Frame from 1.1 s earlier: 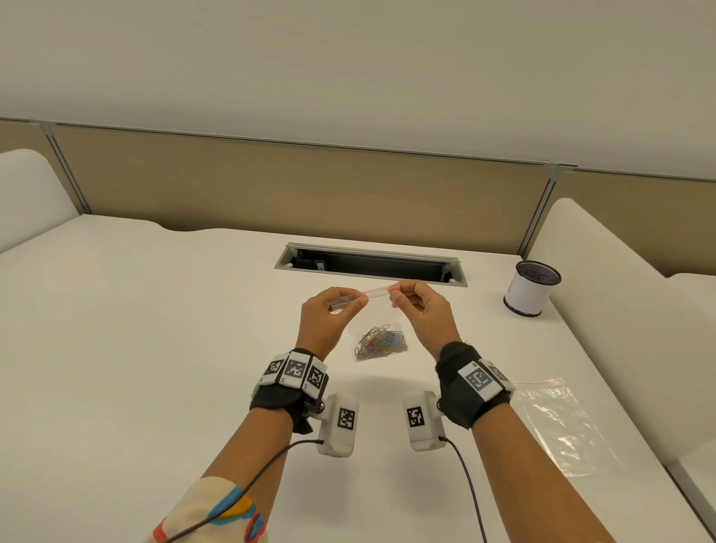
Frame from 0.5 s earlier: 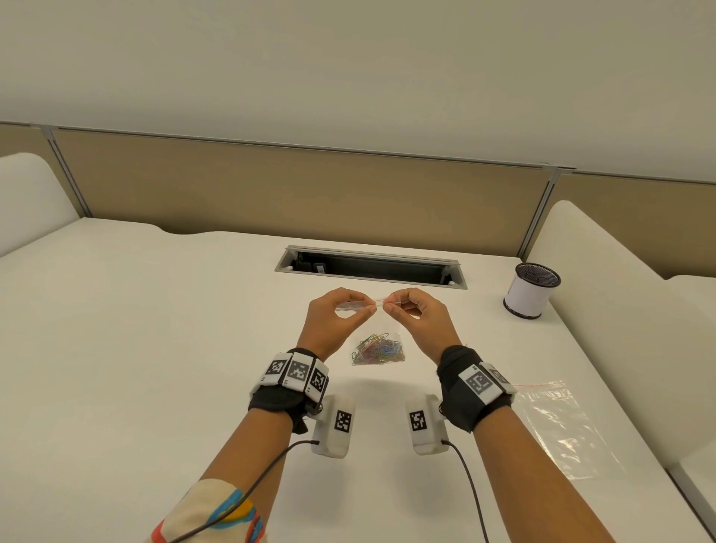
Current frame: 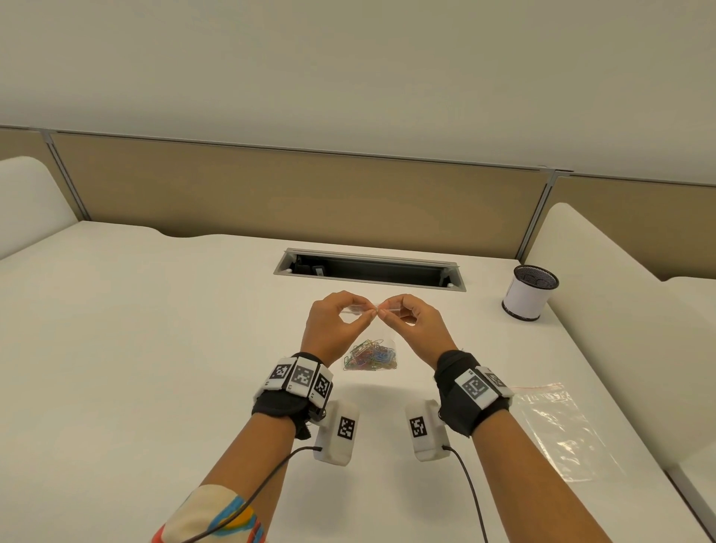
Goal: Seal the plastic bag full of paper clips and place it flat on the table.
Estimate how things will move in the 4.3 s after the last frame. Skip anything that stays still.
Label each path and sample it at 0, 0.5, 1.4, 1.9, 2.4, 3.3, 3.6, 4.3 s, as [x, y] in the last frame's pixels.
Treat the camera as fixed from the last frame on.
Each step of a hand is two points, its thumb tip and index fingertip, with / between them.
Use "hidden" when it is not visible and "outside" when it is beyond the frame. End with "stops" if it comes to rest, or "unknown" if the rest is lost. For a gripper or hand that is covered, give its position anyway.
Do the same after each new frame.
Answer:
left hand: [372, 310]/[369, 306] [366, 309]/[363, 305] [363, 309]/[358, 308] [352, 303]/[355, 296] [348, 304]/[348, 300] [364, 304]/[364, 302] [348, 293]/[352, 292] unknown
right hand: [383, 310]/[382, 308] [390, 307]/[389, 305] [391, 311]/[390, 309] [399, 307]/[392, 298] [399, 309]/[398, 299] [386, 315]/[388, 306] [383, 321]/[376, 325] unknown

